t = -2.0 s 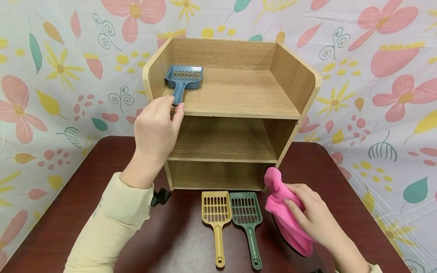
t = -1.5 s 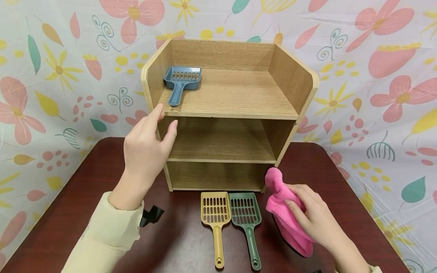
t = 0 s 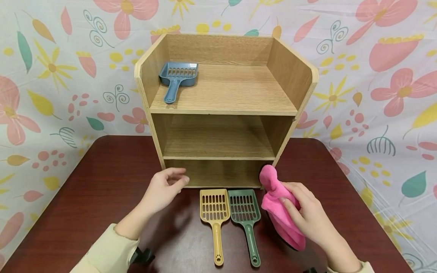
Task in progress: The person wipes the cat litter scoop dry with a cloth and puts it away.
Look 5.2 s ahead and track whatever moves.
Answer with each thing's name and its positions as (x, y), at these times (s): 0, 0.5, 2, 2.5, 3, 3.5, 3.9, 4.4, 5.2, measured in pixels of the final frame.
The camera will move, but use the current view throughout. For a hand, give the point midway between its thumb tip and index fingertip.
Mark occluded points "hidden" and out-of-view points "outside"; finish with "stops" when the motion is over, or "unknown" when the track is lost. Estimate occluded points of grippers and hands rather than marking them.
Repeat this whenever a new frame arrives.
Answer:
yellow litter scoop: (215, 218) (215, 218) (216, 218) (209, 216) (200, 215) (200, 214) (209, 204) (229, 209) (228, 201)
pink cloth: (281, 208) (280, 208) (280, 208) (281, 208) (278, 207) (277, 206) (275, 204) (263, 202) (255, 196)
left hand: (194, 176) (203, 193) (222, 230) (213, 226) (200, 226) (197, 225) (202, 214) (220, 215) (221, 208)

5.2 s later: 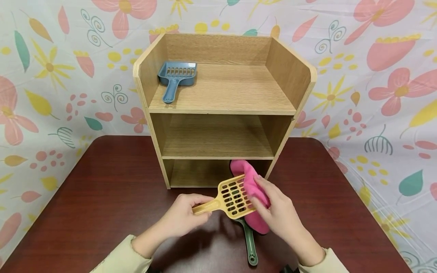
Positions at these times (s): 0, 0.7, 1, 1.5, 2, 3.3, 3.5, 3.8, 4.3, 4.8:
yellow litter scoop: (227, 200) (225, 201) (230, 205) (232, 202) (233, 206) (231, 198) (231, 197) (231, 196) (228, 198) (228, 216)
pink cloth: (254, 195) (244, 192) (252, 200) (256, 200) (254, 190) (252, 200) (252, 199) (254, 197) (253, 201) (240, 208)
left hand: (220, 208) (220, 209) (225, 211) (226, 206) (223, 206) (222, 199) (222, 197) (222, 198) (218, 201) (225, 209)
right hand: (261, 189) (250, 201) (258, 186) (266, 183) (261, 180) (255, 182) (257, 180) (260, 177) (252, 183) (235, 200)

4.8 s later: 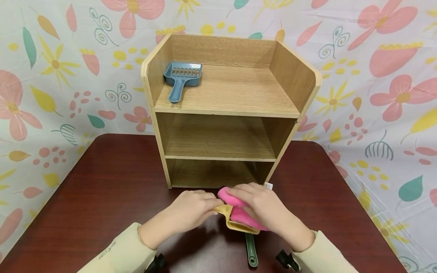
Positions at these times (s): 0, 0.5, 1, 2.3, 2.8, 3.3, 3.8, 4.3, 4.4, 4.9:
yellow litter scoop: (230, 216) (231, 209) (230, 208) (234, 183) (235, 169) (235, 173) (235, 177) (237, 168) (237, 168) (237, 177)
pink cloth: (242, 209) (254, 212) (251, 209) (252, 197) (241, 190) (245, 190) (258, 183) (248, 188) (247, 188) (255, 185)
left hand: (227, 210) (223, 205) (225, 205) (223, 189) (231, 189) (231, 192) stops
right hand: (237, 200) (248, 195) (244, 195) (264, 173) (259, 174) (264, 171) (275, 168) (264, 174) (262, 174) (275, 168)

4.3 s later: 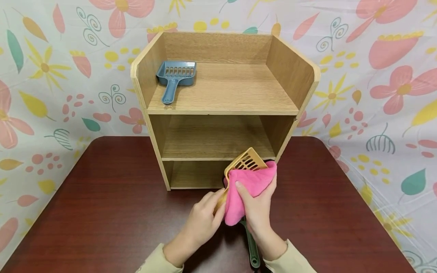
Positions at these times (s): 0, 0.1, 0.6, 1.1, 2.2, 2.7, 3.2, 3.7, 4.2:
yellow litter scoop: (236, 168) (236, 169) (235, 178) (232, 187) (229, 190) (224, 188) (224, 193) (228, 195) (229, 194)
pink cloth: (247, 188) (247, 189) (254, 185) (263, 181) (263, 187) (247, 194) (247, 196) (255, 197) (254, 197)
left hand: (233, 196) (234, 197) (230, 196) (223, 198) (220, 197) (219, 195) (223, 197) stops
right hand: (263, 173) (262, 173) (274, 167) (276, 163) (270, 171) (253, 187) (247, 189) (249, 190) (255, 186)

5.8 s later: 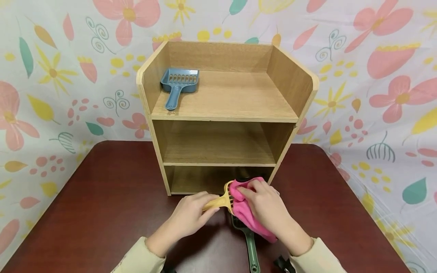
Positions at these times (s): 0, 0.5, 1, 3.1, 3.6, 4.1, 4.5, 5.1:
yellow litter scoop: (229, 199) (229, 197) (227, 200) (235, 205) (240, 207) (237, 206) (234, 209) (234, 216)
pink cloth: (249, 206) (256, 202) (248, 206) (265, 209) (266, 208) (267, 208) (267, 207) (258, 211)
left hand: (227, 204) (222, 203) (226, 204) (224, 207) (227, 208) (226, 207) (224, 212) (225, 215)
right hand: (250, 195) (258, 189) (248, 193) (261, 191) unknown

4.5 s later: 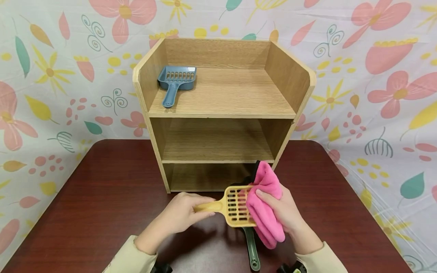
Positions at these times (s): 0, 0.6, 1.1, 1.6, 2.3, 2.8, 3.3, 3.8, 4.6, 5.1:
yellow litter scoop: (233, 206) (233, 212) (234, 224) (235, 217) (231, 197) (234, 187) (236, 188) (233, 186) (233, 188) (237, 203)
pink cloth: (266, 204) (257, 208) (246, 212) (253, 208) (268, 199) (253, 198) (254, 198) (264, 189) (260, 191) (266, 196)
left hand: (222, 209) (224, 212) (228, 219) (227, 211) (219, 200) (228, 199) (232, 201) (229, 199) (228, 200) (230, 208)
right hand: (263, 188) (250, 200) (238, 212) (246, 204) (269, 184) (262, 181) (266, 182) (276, 175) (268, 176) (268, 183)

